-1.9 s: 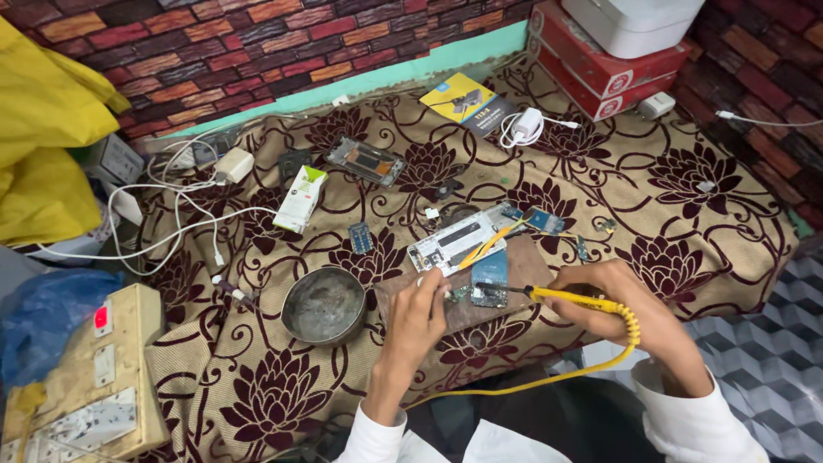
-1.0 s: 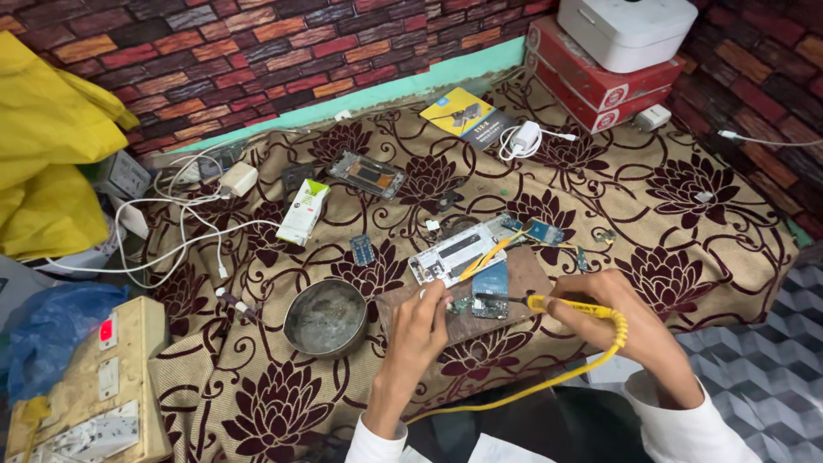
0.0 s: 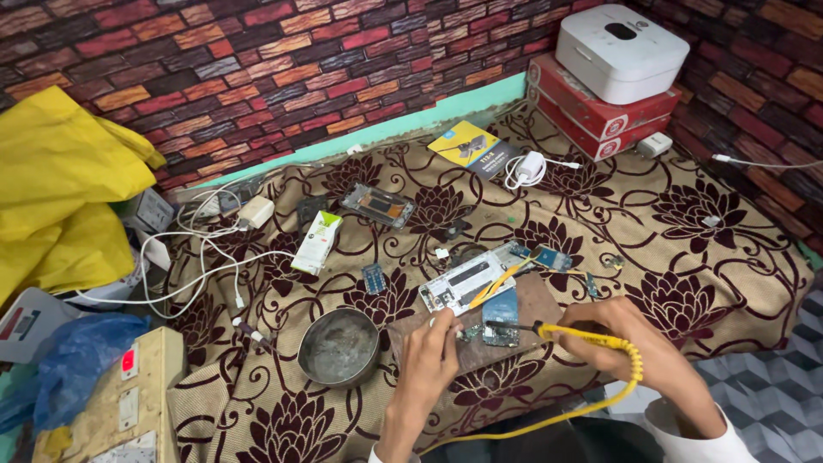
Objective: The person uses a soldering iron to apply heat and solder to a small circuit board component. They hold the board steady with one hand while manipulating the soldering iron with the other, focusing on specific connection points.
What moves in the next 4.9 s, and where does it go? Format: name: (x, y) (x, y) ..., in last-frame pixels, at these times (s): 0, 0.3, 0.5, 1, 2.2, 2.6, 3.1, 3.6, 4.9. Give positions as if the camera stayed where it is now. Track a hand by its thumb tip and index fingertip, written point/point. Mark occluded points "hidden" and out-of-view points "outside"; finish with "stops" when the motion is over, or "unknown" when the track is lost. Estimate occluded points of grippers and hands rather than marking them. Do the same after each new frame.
yellow soldering iron: (566, 333) (566, 331) (562, 333) (571, 325) (558, 331) (549, 334) (552, 339) (559, 341) (556, 334)
right hand: (562, 337)/(566, 320) (555, 334)/(562, 332) (560, 343)/(551, 328) (569, 332)/(562, 321) (555, 341)/(551, 332) (547, 341)/(554, 327) (547, 348)/(550, 343) (550, 349)/(559, 346) (553, 341)/(558, 342)

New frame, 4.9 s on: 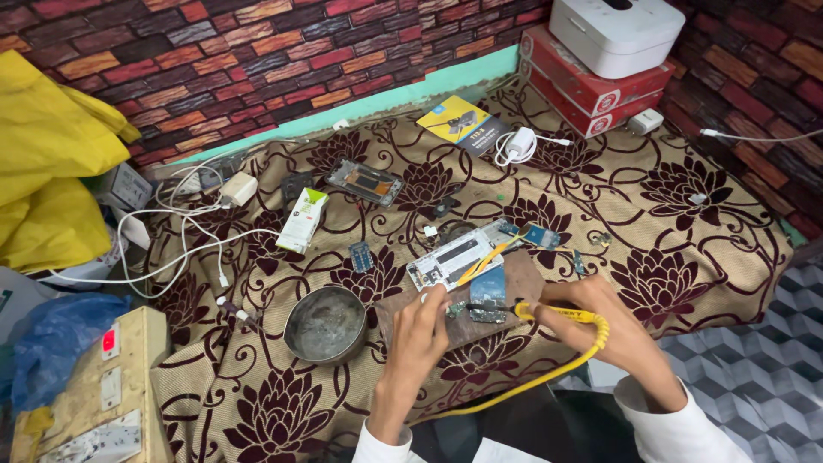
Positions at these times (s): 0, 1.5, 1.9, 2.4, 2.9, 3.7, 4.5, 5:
yellow soldering iron: (543, 311) (539, 314) (539, 315) (541, 309) (561, 309) (552, 316) (553, 317) (554, 310)
right hand: (540, 318)/(545, 318) (531, 323)/(535, 316) (528, 324)/(544, 325) (537, 310)/(544, 315) (554, 315)/(559, 310) (544, 321)/(553, 320) (548, 330)/(541, 317) (548, 310)/(553, 310)

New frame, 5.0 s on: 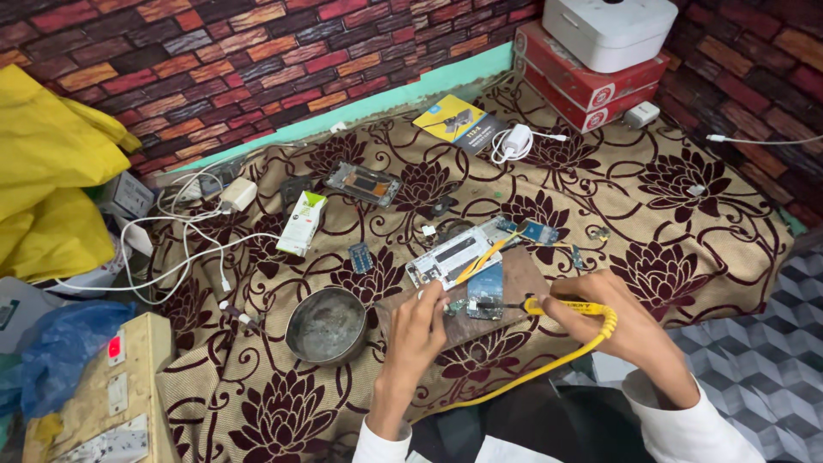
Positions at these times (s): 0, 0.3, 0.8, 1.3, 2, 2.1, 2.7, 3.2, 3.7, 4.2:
yellow soldering iron: (550, 306) (549, 314) (553, 302) (549, 308) (531, 317) (527, 320) stops
right hand: (544, 307)/(550, 307) (543, 327)/(539, 313) (551, 301)/(559, 307) (541, 319)/(542, 306) (523, 325)/(526, 321) (520, 326)/(527, 325) (516, 326)/(529, 326) stops

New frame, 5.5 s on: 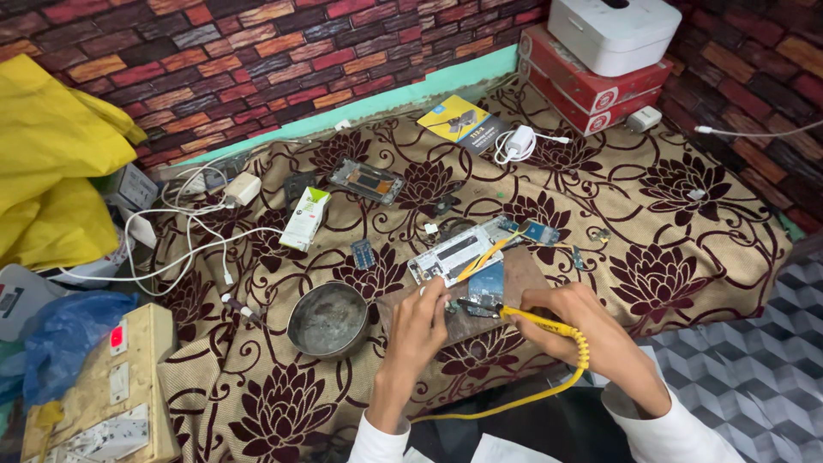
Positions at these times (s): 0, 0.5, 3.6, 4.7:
left hand: (443, 296)/(441, 292) (442, 298)/(441, 292) outside/(511, 452) (433, 313)/(433, 298)
right hand: (516, 324)/(526, 318) (519, 322)/(536, 322) (524, 319)/(537, 319) (524, 320)/(530, 295)

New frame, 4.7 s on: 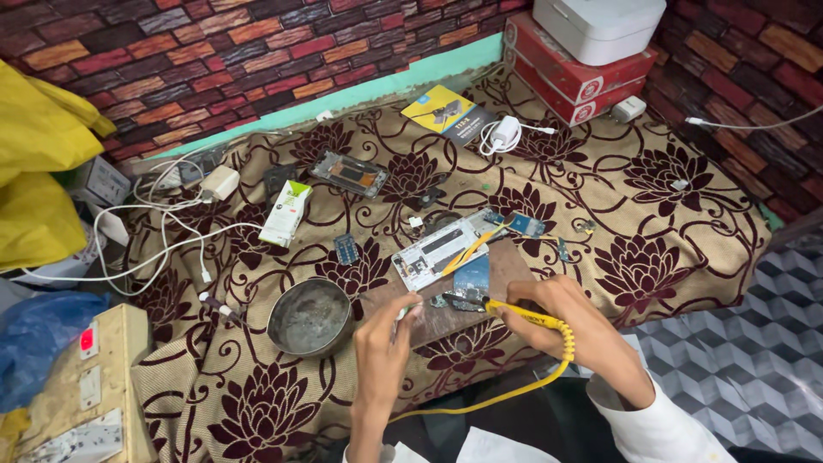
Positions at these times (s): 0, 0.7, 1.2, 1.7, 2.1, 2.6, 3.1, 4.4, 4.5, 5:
small white and green tube: (403, 313) (408, 298) (406, 292) (409, 295) (410, 292) (410, 292) (411, 292) (409, 289) stops
left hand: (415, 312)/(415, 296) (415, 303)/(413, 282) (417, 292)/(417, 278) (419, 295)/(415, 279) (418, 294)/(418, 278) (417, 294)/(414, 279) (418, 294)/(414, 277) (415, 290)/(413, 270) (414, 288)/(413, 266) (417, 290)/(415, 276)
right hand: (506, 318)/(512, 293) (506, 324)/(511, 304) (500, 317)/(516, 316) (506, 305)/(518, 311) (503, 317)/(511, 319) (501, 319)/(509, 322) (501, 320)/(509, 318) stops

